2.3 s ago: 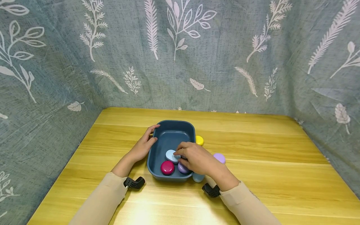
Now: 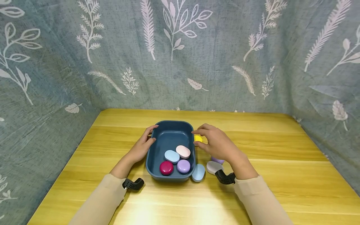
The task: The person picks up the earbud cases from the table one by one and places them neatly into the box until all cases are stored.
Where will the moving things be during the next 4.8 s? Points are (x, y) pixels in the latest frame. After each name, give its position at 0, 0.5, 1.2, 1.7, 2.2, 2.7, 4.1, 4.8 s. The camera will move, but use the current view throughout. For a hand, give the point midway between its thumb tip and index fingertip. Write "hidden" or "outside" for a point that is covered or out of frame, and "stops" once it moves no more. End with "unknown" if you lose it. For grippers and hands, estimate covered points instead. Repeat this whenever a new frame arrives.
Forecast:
right hand: (197, 139) (198, 141) (198, 143) (199, 142) (200, 142) (199, 143) (199, 145) (199, 147)

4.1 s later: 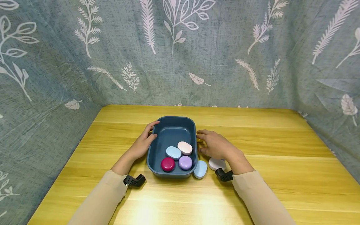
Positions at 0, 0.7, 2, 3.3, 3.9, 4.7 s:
right hand: (201, 142) (201, 143) (203, 147) (201, 141) (202, 138) (201, 134)

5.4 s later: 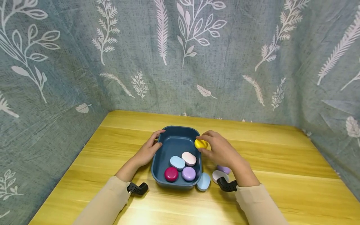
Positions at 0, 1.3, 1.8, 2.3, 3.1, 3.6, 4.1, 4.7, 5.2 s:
yellow round earbud case: (201, 144) (191, 146) (189, 146) (189, 147) stops
right hand: (201, 144) (191, 147) (190, 147) (190, 147) (192, 148) stops

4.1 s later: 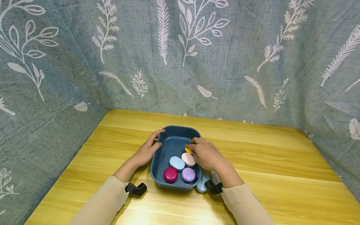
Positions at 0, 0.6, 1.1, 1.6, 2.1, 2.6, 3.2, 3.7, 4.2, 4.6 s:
right hand: (192, 148) (193, 150) (192, 150) (192, 150) (193, 147) (195, 145) (202, 145) (208, 146) (211, 151) (213, 153)

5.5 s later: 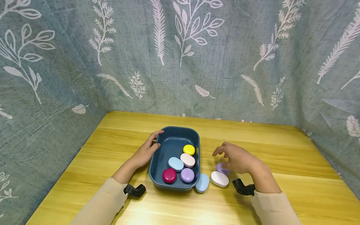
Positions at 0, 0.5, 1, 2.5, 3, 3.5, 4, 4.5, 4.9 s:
purple round earbud case: (223, 169) (223, 169) (223, 168) (221, 165) (220, 161) (218, 158) (217, 156) (215, 154) (213, 152)
right hand: (220, 159) (224, 163) (224, 166) (221, 164) (218, 161) (216, 157) (214, 156) (213, 154) (213, 153)

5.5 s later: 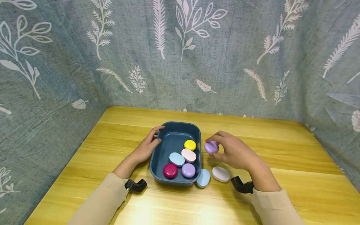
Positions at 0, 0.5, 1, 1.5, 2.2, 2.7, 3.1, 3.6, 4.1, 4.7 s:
purple round earbud case: (212, 148) (207, 147) (203, 149) (196, 150) (188, 153) (183, 155) (180, 156) (176, 157) (173, 159) (168, 161)
right hand: (212, 148) (208, 148) (204, 150) (198, 152) (189, 153) (185, 155) (182, 156) (177, 158) (175, 159) (171, 160)

